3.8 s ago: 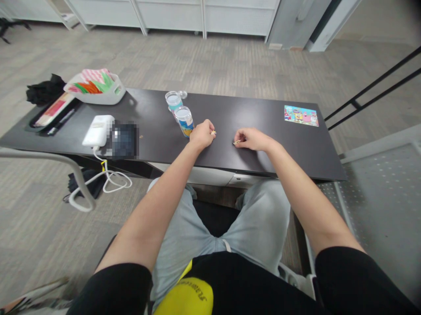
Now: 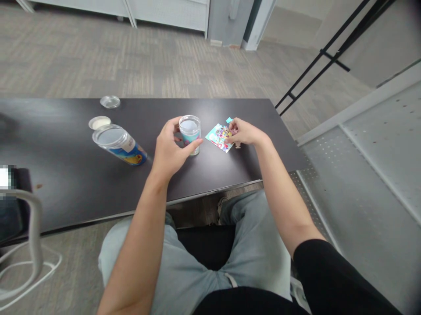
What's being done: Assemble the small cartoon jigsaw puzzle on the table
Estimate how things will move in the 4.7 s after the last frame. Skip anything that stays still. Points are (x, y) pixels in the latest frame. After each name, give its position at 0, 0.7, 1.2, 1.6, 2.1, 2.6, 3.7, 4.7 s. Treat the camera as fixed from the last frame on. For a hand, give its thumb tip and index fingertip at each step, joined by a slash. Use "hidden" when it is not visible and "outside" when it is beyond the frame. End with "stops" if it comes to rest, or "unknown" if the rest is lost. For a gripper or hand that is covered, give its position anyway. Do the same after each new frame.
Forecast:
pastel cartoon jigsaw puzzle pieces: (222, 136) (217, 138) (218, 139) (220, 139) (222, 139) (223, 138) (215, 135) (214, 132)
left hand: (198, 143)/(188, 121) (197, 143)/(186, 120) (198, 142)/(186, 120) (197, 143)/(187, 120) (196, 144)/(186, 120) (194, 144)/(186, 119) (193, 143)/(183, 119) (204, 166)/(190, 147)
right hand: (225, 143)/(229, 131) (216, 149)/(216, 130) (217, 150)/(214, 132) (219, 146)/(215, 134) (221, 146)/(213, 131) (222, 143)/(214, 129) (206, 145)/(216, 128) (204, 143)/(214, 129)

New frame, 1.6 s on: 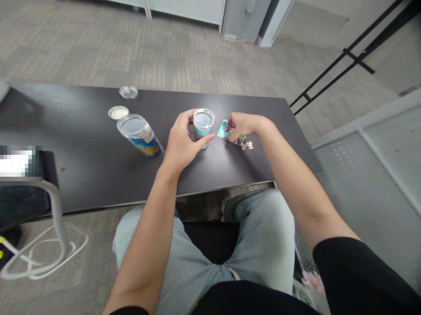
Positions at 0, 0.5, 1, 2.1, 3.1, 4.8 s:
pastel cartoon jigsaw puzzle pieces: (232, 136) (234, 136) (235, 135) (227, 131) (226, 128) (248, 145)
left hand: (212, 138)/(203, 114) (210, 139)/(203, 114) (208, 139)/(202, 113) (207, 138)/(199, 112) (217, 161)/(205, 142) unknown
right hand: (231, 142)/(226, 130) (233, 143)/(225, 127) (234, 139)/(226, 125) (218, 141)/(228, 125) (216, 139)/(226, 126) unknown

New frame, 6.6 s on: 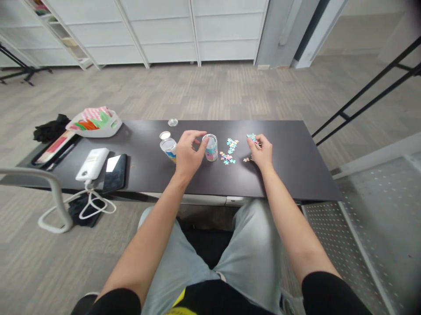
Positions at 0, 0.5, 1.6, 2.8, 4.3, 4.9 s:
teal and pink puzzle tube: (211, 148) (208, 146) (224, 146) (222, 146) (210, 144) (202, 156)
pastel cartoon jigsaw puzzle pieces: (231, 151) (245, 135) (238, 125) (237, 132) (229, 150) (225, 151)
left hand: (207, 142)/(204, 135) (216, 149)/(204, 138) (222, 153)/(223, 136) (220, 153)/(220, 136) (218, 141)/(209, 138) (210, 159)/(200, 150)
right hand: (245, 137)/(253, 145) (243, 119)/(245, 130) (244, 107)/(238, 119) (249, 112)/(234, 123) (256, 114)/(243, 116) (218, 161)/(232, 136)

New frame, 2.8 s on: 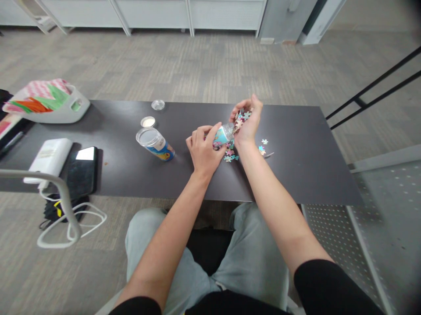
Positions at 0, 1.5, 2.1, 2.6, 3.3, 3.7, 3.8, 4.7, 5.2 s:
teal and pink puzzle tube: (221, 136) (206, 134) (195, 152) (194, 147) (194, 145) (199, 147) (202, 146) (206, 147) (210, 148)
pastel cartoon jigsaw puzzle pieces: (241, 120) (231, 143) (226, 144) (226, 139) (222, 142) (224, 143) (225, 143) (231, 144) (234, 144)
left hand: (218, 145)/(219, 125) (216, 131)/(205, 127) (207, 154)/(193, 143) (206, 152)/(192, 141) (205, 149)/(190, 138) (211, 152)/(194, 139) (213, 153)/(196, 139) (218, 154)/(199, 139) (219, 155)/(203, 140)
right hand: (261, 91)/(238, 108) (276, 93)/(253, 97) (215, 155)/(233, 124) (219, 143)/(221, 135) (217, 144)/(219, 138) (221, 144)/(223, 144) (221, 145)/(224, 146) (226, 144)/(228, 147) (228, 145)/(230, 150)

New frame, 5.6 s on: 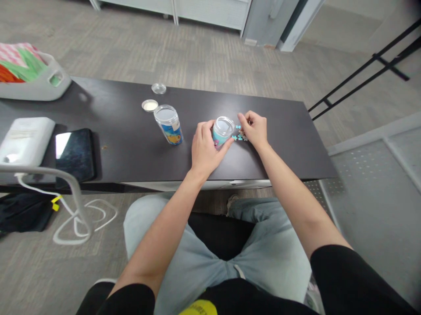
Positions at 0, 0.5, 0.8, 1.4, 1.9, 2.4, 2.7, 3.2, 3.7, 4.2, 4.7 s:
teal and pink puzzle tube: (222, 132) (226, 129) (227, 127) (228, 127) (227, 126) (209, 118) (206, 132) (201, 132) (204, 131) (206, 135) (206, 135)
pastel cartoon jigsaw puzzle pieces: (241, 132) (257, 111) (251, 109) (246, 112) (238, 135) (242, 133) (219, 131) (227, 138) (235, 140) (239, 143) (242, 145)
left hand: (228, 141)/(216, 124) (221, 140)/(227, 119) (224, 139)/(228, 117) (224, 138)/(226, 115) (226, 137)/(224, 115) (219, 126)/(204, 111) (214, 137)/(201, 126) (211, 137)/(197, 126) (213, 138)/(198, 125) (228, 164)/(221, 149) (242, 154)/(242, 142)
right hand: (233, 111)/(245, 126) (276, 72)/(259, 99) (272, 74)/(254, 98) (276, 62)/(245, 88) (271, 63)/(238, 79) (230, 137)/(247, 121) (209, 137)/(217, 111) (224, 141)/(220, 141) (226, 146)/(230, 135) (253, 142)/(252, 138) (243, 150)/(239, 145)

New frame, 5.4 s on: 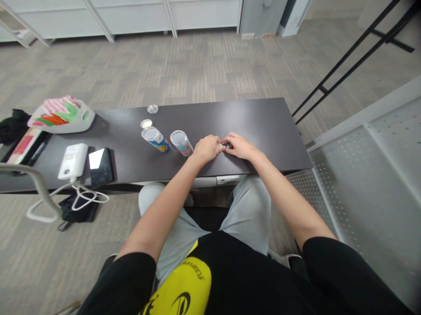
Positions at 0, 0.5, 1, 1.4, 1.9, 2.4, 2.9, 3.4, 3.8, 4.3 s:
pastel cartoon jigsaw puzzle pieces: (222, 146) (222, 144) (192, 129) (183, 135) (215, 147) (215, 147) (219, 145) (217, 146) stops
left hand: (223, 149)/(220, 146) (219, 147)/(221, 147) (189, 134)/(188, 131) (183, 141)/(177, 132) (172, 141)/(168, 138) (217, 158)/(218, 155) (218, 155)/(220, 152) (218, 155)/(219, 147) (217, 156)/(218, 152) (216, 159)/(215, 156)
right hand: (223, 149)/(218, 147) (223, 148)/(222, 150) (196, 131)/(191, 130) (181, 137)/(181, 134) (212, 132)/(211, 131) (233, 155)/(235, 155) (230, 152)/(230, 150) (226, 152)/(221, 148) (224, 152)/(222, 150) (229, 143)/(223, 139)

